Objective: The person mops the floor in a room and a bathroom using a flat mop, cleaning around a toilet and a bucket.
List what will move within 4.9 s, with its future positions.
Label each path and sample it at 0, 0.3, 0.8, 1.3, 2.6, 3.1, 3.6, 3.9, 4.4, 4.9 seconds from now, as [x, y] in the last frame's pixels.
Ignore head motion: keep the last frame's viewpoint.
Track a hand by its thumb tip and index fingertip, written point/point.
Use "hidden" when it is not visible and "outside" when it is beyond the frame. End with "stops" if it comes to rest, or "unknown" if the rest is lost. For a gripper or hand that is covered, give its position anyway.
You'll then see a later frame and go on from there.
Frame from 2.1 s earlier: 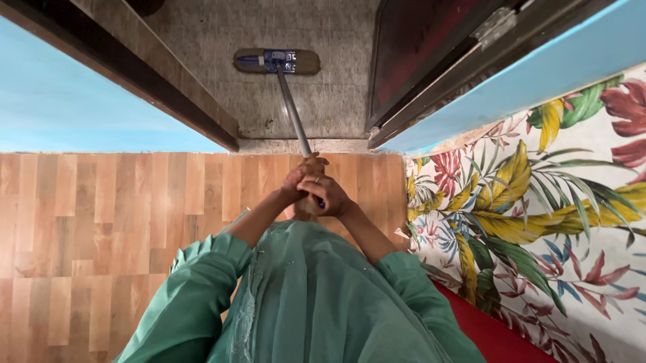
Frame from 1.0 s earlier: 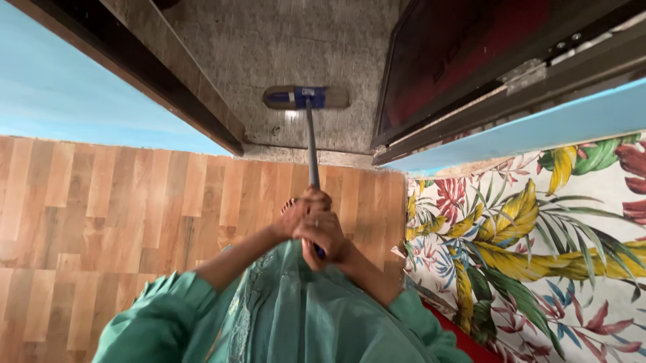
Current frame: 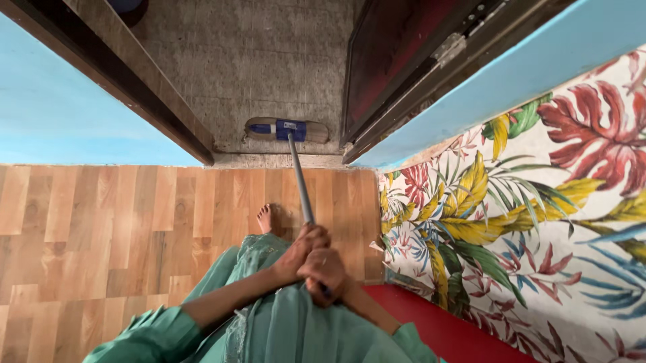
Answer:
flat mop with grey pole and blue head: [299, 171] [290, 131] [290, 95] [298, 162] [284, 80] [290, 140] [271, 72] [276, 63] [276, 60] [282, 22]
left hand: [323, 261]/[328, 245] [304, 223]/[303, 216] [293, 172]/[289, 170] [322, 240]/[322, 236] [308, 157]/[309, 149] [320, 223]/[321, 217] [300, 155]/[298, 149] [312, 140]/[315, 133] [321, 141]/[329, 127] [332, 102]/[336, 92]
right hand: [310, 277]/[303, 272] [288, 231]/[281, 225] [286, 189]/[277, 177] [313, 254]/[308, 255] [300, 160]/[292, 148] [308, 231]/[308, 229] [287, 159]/[281, 149] [306, 131]/[299, 118] [318, 136]/[328, 123] [332, 86]/[336, 75]

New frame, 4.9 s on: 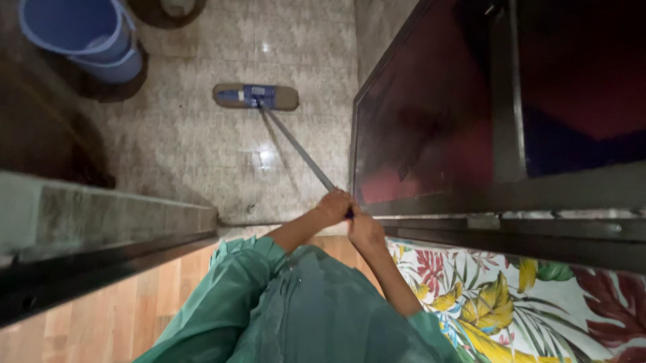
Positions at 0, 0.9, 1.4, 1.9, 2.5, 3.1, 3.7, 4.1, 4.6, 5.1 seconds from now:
flat mop with grey pole and blue head: [295, 143] [284, 103] [299, 170] [299, 191] [269, 161] [265, 210] [243, 139] [257, 221] [259, 189] [257, 155]
left hand: [347, 218]/[350, 207] [330, 169]/[327, 165] [361, 253]/[360, 244] [365, 259]/[366, 252] [320, 221]/[317, 219] [315, 290]/[307, 281] [272, 216]/[274, 210] [305, 282]/[304, 269] [297, 266]/[298, 255] [280, 228]/[288, 214]
right hand: [350, 219]/[353, 203] [328, 176]/[328, 164] [365, 264]/[361, 249] [360, 273]/[359, 256] [317, 243]/[318, 226] [295, 337]/[304, 323] [258, 247]/[261, 243] [277, 313]/[283, 313] [269, 279]/[277, 281] [264, 247]/[267, 245]

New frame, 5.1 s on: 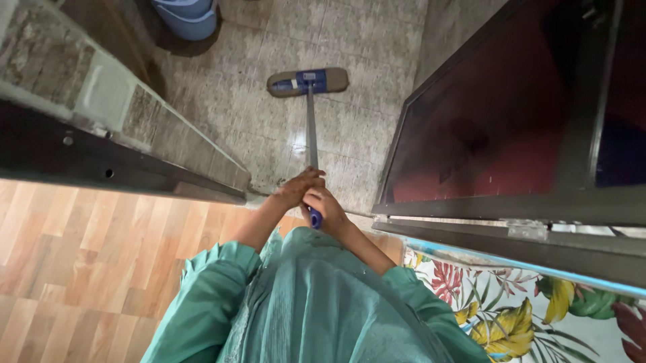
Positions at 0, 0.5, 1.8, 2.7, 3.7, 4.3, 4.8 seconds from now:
flat mop with grey pole and blue head: [312, 123] [328, 180] [302, 224] [323, 150] [327, 156] [315, 188] [302, 228]
left hand: [313, 200]/[324, 188] [352, 269]/[365, 256] [299, 298]/[310, 289] [304, 223]/[322, 215] [307, 232]/[311, 228] [302, 248]/[313, 243] [311, 312]/[323, 301]
right hand: [300, 207]/[304, 205] [331, 276]/[340, 282] [279, 321]/[286, 322] [295, 236]/[296, 236] [303, 243]/[307, 240] [285, 271]/[290, 270] [283, 336]/[290, 337]

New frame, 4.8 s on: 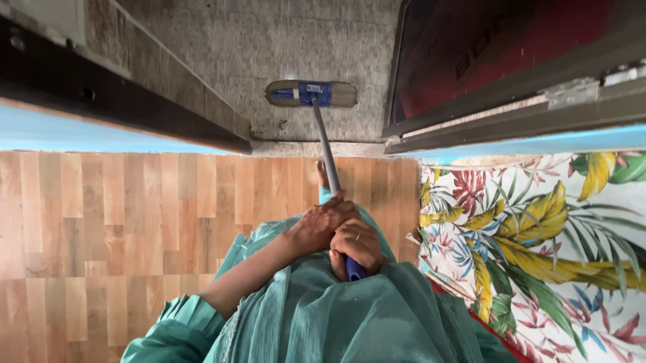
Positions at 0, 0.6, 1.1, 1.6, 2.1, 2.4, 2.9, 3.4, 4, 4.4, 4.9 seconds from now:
flat mop with grey pole and blue head: [325, 144] [329, 66] [329, 145] [333, 105] [326, 63] [327, 120] [324, 91] [311, 56] [319, 128] [310, 63] [318, 97]
left hand: [348, 230]/[359, 218] [332, 152]/[343, 143] [343, 214]/[356, 194] [350, 196]/[360, 184] [329, 140]/[340, 134] [353, 179]/[359, 171] [346, 173]/[353, 160] [321, 137]/[331, 125] [355, 208]/[358, 202] [328, 145]/[336, 135] [329, 170]/[338, 161]
right hand: [330, 249]/[337, 249] [325, 161]/[331, 162] [341, 236]/[344, 239] [344, 205]/[349, 207] [328, 147]/[331, 148] [344, 204]/[349, 206] [342, 180]/[348, 183] [317, 150]/[322, 148] [345, 231]/[354, 232] [327, 159]/[329, 155] [325, 192]/[329, 190]

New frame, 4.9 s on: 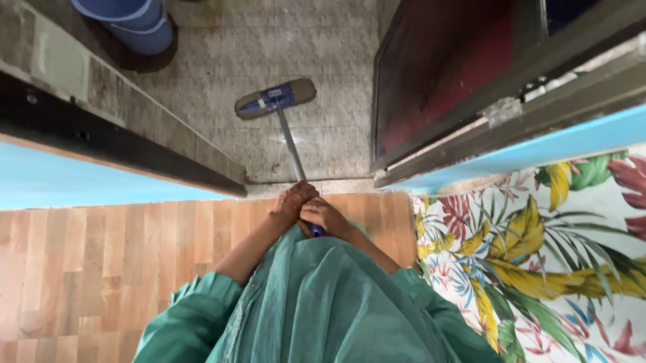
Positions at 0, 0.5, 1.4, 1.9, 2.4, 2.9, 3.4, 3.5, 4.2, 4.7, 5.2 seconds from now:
flat mop with grey pole and blue head: [290, 141] [300, 169] [309, 165] [311, 150] [306, 121] [315, 164] [311, 114] [310, 123] [307, 185] [309, 133] [289, 217]
left hand: [308, 206]/[316, 197] [330, 243]/[336, 231] [333, 224]/[340, 211] [330, 225]/[338, 214] [311, 188]/[323, 178] [329, 245]/[335, 231] [308, 189]/[314, 181] [307, 195]/[314, 189] [320, 263]/[328, 249] [316, 210]/[322, 203] [304, 277]/[312, 267]
right hand: [299, 224]/[302, 221] [317, 259]/[324, 259] [323, 236]/[328, 237] [317, 231]/[322, 233] [298, 195]/[304, 196] [301, 256]/[311, 256] [287, 201]/[289, 197] [288, 207]/[290, 204] [295, 283]/[302, 285] [297, 224]/[299, 222] [280, 305]/[286, 312]

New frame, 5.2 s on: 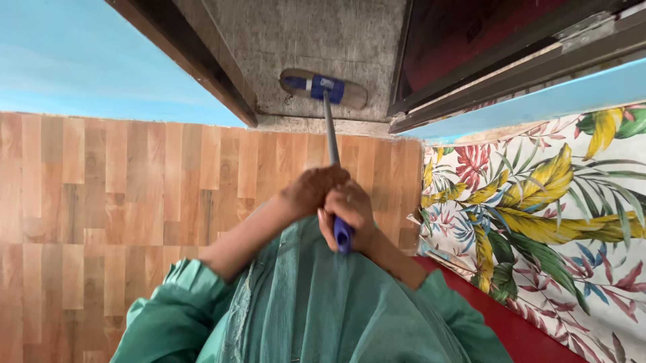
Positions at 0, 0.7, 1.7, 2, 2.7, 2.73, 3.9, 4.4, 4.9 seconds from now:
flat mop with grey pole and blue head: [331, 129] [333, 77] [335, 61] [333, 49] [339, 108] [340, 106] [351, 111] [342, 46] [342, 92]
left hand: [332, 197]/[341, 188] [325, 154]/[327, 150] [336, 145]/[342, 139] [334, 137]/[337, 129] [351, 198]/[359, 188] [350, 194]/[358, 186] [356, 196]/[367, 187] [329, 134]/[332, 129] [332, 173]/[344, 163]
right hand: [324, 210]/[333, 216] [310, 172]/[315, 168] [324, 169]/[330, 164] [321, 153]/[324, 149] [335, 213]/[347, 212] [336, 207]/[347, 207] [348, 206]/[354, 208] [317, 141]/[320, 132] [322, 187]/[327, 182]

